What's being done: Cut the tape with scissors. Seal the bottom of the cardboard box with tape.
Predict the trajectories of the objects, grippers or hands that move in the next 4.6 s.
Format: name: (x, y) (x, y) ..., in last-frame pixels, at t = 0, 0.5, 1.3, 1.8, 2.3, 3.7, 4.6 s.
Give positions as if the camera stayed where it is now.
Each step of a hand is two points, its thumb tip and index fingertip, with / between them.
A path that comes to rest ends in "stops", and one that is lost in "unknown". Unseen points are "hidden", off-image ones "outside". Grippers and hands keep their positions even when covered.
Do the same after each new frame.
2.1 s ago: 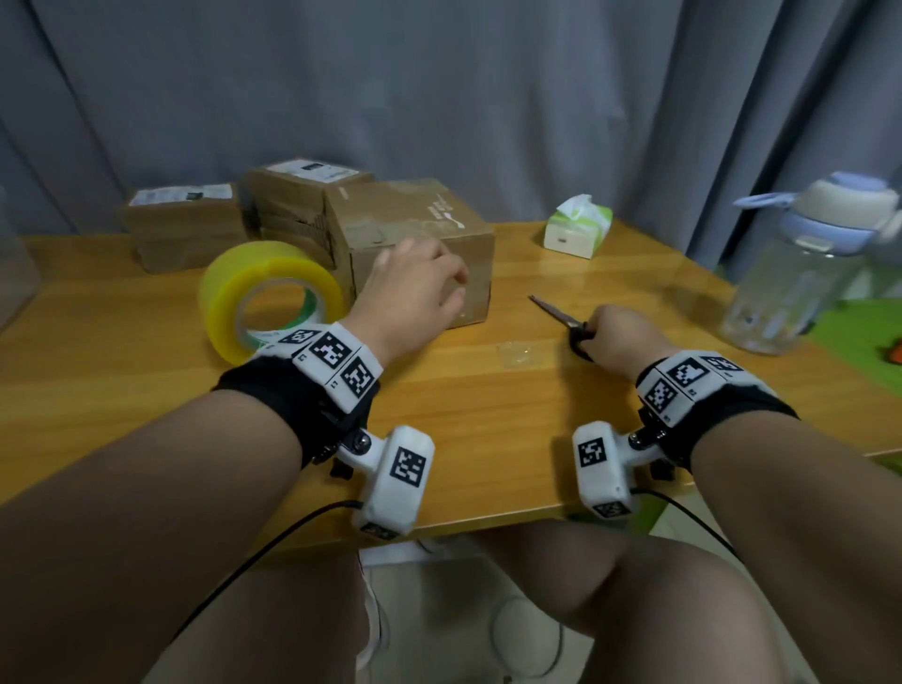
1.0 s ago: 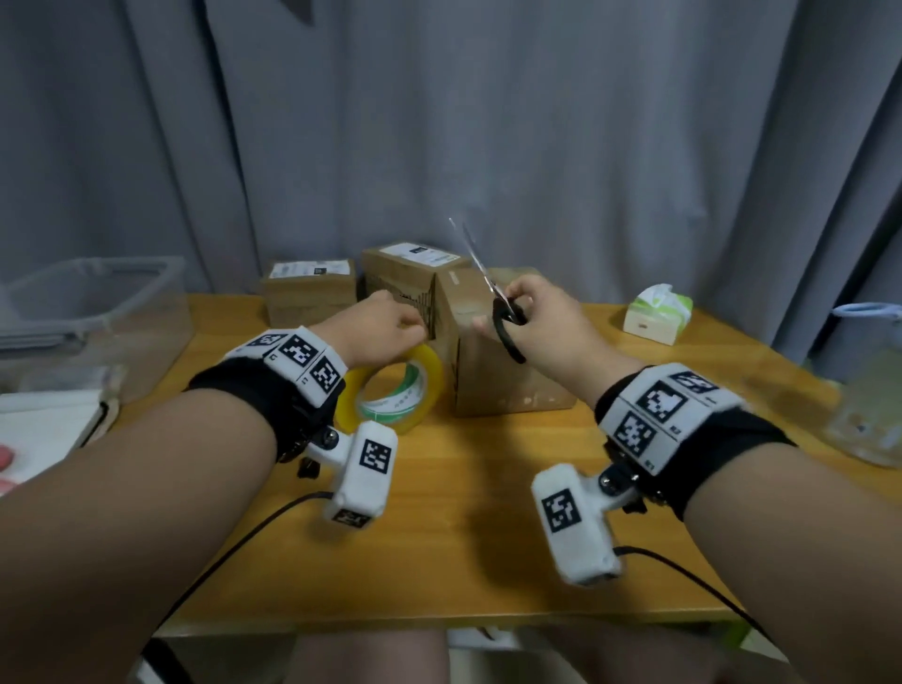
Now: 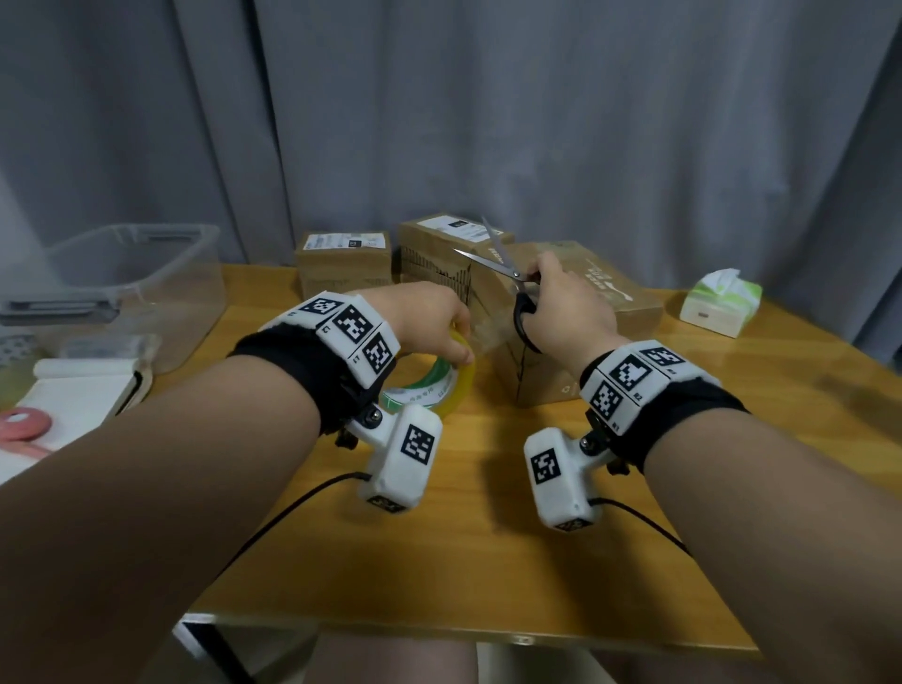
yellow packing tape roll: (426, 371) (446, 358) (444, 366) (430, 360) (433, 358) (422, 364) (418, 367)
black-handled scissors: (520, 281) (521, 278) (533, 394) (518, 373) (532, 373) (523, 423) (523, 423)
left hand: (477, 354)/(464, 339) (476, 313)/(453, 330) (475, 319)/(468, 330) (475, 330)/(459, 337) (469, 322)/(451, 321) (458, 316)/(460, 321) (453, 308)/(457, 317)
right hand: (523, 301)/(531, 275) (515, 306)/(530, 285) (500, 379)/(519, 432) (477, 357)/(506, 390) (489, 374)/(519, 397) (513, 306)/(528, 275) (520, 272)/(538, 306)

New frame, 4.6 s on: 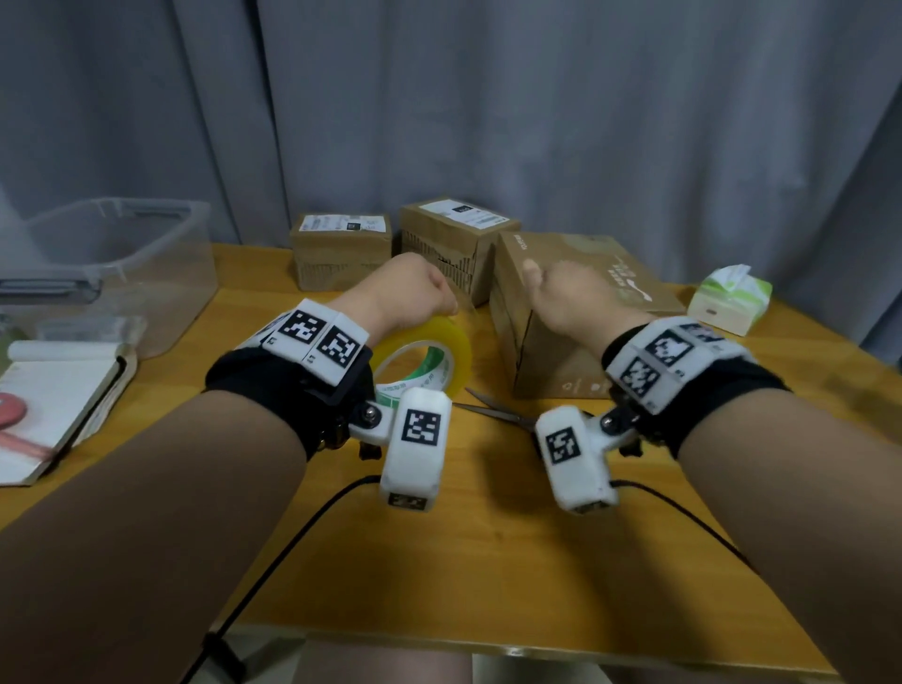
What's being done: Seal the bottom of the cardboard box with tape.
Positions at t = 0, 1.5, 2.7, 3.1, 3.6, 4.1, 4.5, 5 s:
yellow packing tape roll: (420, 361) (451, 328) (461, 340) (451, 346) (458, 345) (462, 342) (459, 347) (455, 329)
left hand: (458, 299)/(462, 309) (494, 241)/(488, 250) (522, 297)/(508, 251) (511, 300)/(504, 262) (517, 294)/(515, 257) (519, 292)/(515, 257) (516, 294)/(514, 260) (507, 289)/(512, 254)
right hand: (530, 263)/(547, 298) (520, 247)/(535, 256) (536, 232)/(550, 250) (522, 246)/(542, 261) (522, 251)/(542, 263) (528, 246)/(536, 264) (519, 253)/(548, 256) (529, 260)/(515, 252)

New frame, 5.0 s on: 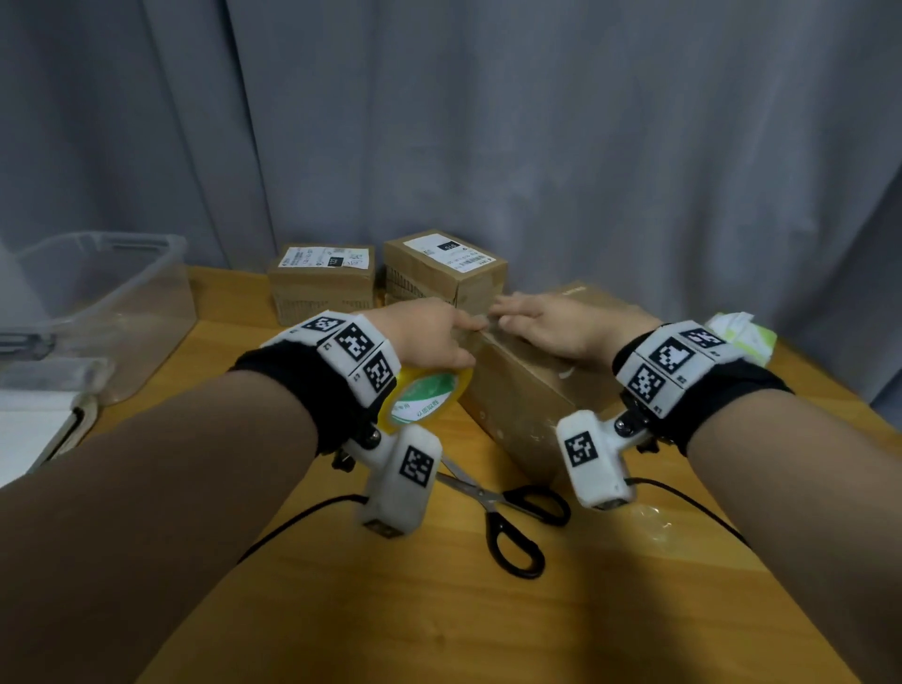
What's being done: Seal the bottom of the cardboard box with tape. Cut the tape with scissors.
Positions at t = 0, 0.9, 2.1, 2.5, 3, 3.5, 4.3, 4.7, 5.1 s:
large cardboard box with white printing: (557, 375) (570, 370) (598, 366) (601, 367) (602, 363) (599, 367) (603, 365) (602, 365) (606, 394)
left hand: (476, 352)/(486, 309) (454, 358)/(455, 332) (452, 372)/(455, 340) (459, 368)/(461, 337) (472, 358)/(470, 315) (465, 354)/(463, 317) (476, 356)/(476, 319) (473, 356)/(470, 319) (461, 362)/(456, 324)
right hand: (501, 320)/(491, 305) (484, 343)/(499, 296) (506, 316)/(535, 298) (504, 322)/(536, 300) (522, 335)/(538, 295) (508, 325)/(534, 297) (517, 334)/(535, 295) (508, 306)/(523, 313) (463, 387)/(474, 380)

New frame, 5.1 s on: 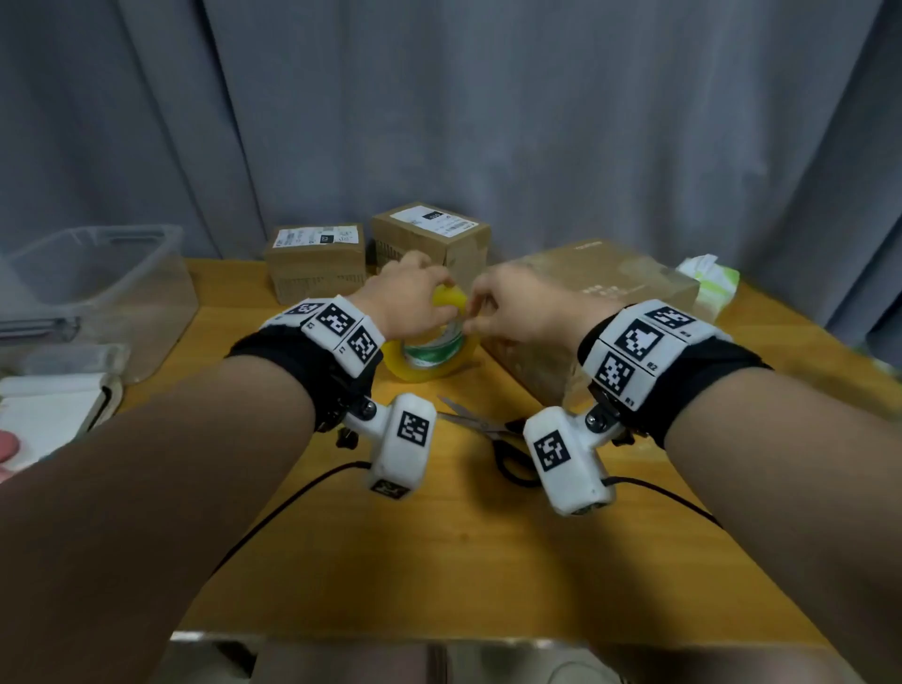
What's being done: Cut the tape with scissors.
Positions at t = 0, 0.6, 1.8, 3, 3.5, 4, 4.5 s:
black-handled scissors: (498, 433) (524, 383) (502, 259) (552, 318) (512, 341) (516, 333) (516, 353)
left hand: (458, 311)/(449, 279) (447, 320)/(444, 278) (466, 312)/(454, 288) (473, 278)/(451, 302) (466, 301)/(447, 301) (468, 303)/(458, 305) (456, 298)/(452, 306)
right hand: (463, 329)/(471, 323) (533, 393)/(524, 378) (501, 278)/(514, 256) (507, 306)/(541, 364) (473, 330)/(507, 371) (480, 330)/(518, 358) (482, 359)/(520, 380)

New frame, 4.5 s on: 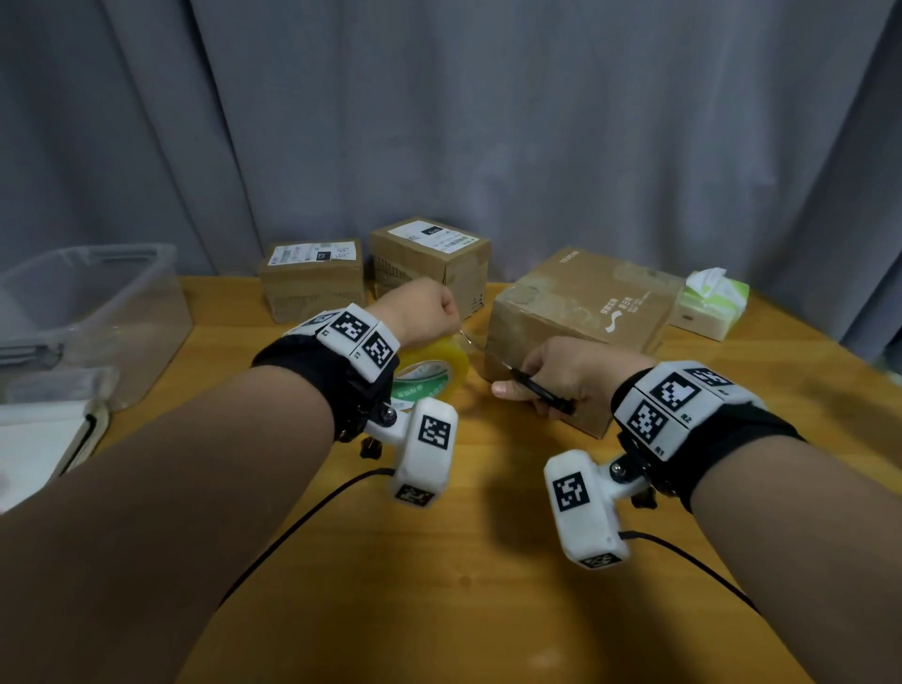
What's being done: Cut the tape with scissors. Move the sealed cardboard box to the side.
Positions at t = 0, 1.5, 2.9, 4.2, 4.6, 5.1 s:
yellow packing tape roll: (426, 374) (427, 326) (420, 345) (373, 393) (375, 398) (322, 390)
black-handled scissors: (519, 375) (509, 422) stops
left hand: (455, 319)/(451, 327) (453, 286)/(450, 295) (451, 307)/(450, 311) (429, 307)/(425, 316) (438, 322)/(428, 320) (382, 321)/(372, 299)
right hand: (483, 384)/(523, 405) (496, 333)/(524, 270) (460, 291)/(478, 269) (433, 311)/(433, 304) (442, 309)/(448, 314) (436, 310)/(454, 318)

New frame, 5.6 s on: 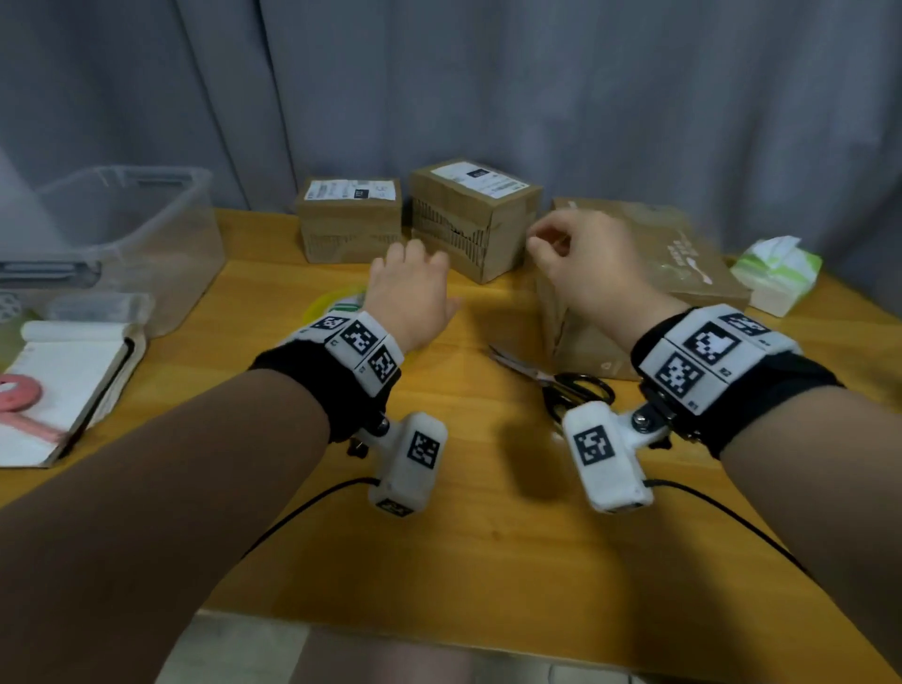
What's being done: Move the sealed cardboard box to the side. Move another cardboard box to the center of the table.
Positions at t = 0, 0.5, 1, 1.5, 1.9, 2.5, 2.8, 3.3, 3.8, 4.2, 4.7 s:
yellow packing tape roll: (350, 313) (386, 303) (386, 303) (386, 303) (386, 303) (386, 303) (386, 303) (386, 303) (386, 303) (386, 303) (381, 325)
large cardboard box with white printing: (634, 285) (641, 286) (649, 252) (645, 199) (635, 238) (649, 273) (633, 273) (590, 273) (551, 290) (545, 287) (543, 289)
left hand: (459, 296)/(438, 265) (612, 251)/(579, 279) (567, 261)/(556, 271) (544, 258)/(535, 224) (538, 217)/(572, 173) (603, 232)/(621, 205) (586, 204)/(573, 196) (536, 218)/(530, 207) (487, 203)/(475, 228) (447, 216)/(433, 229) (422, 365)/(410, 288)
right hand: (533, 232)/(527, 228) (693, 250)/(703, 281) (680, 238)/(689, 229) (679, 225)/(727, 196) (670, 255)/(642, 290) (672, 210)/(679, 197) (650, 214)/(649, 205) (607, 209)/(600, 201) (550, 218)/(552, 219) (528, 215)/(537, 196) (526, 215)/(535, 195)

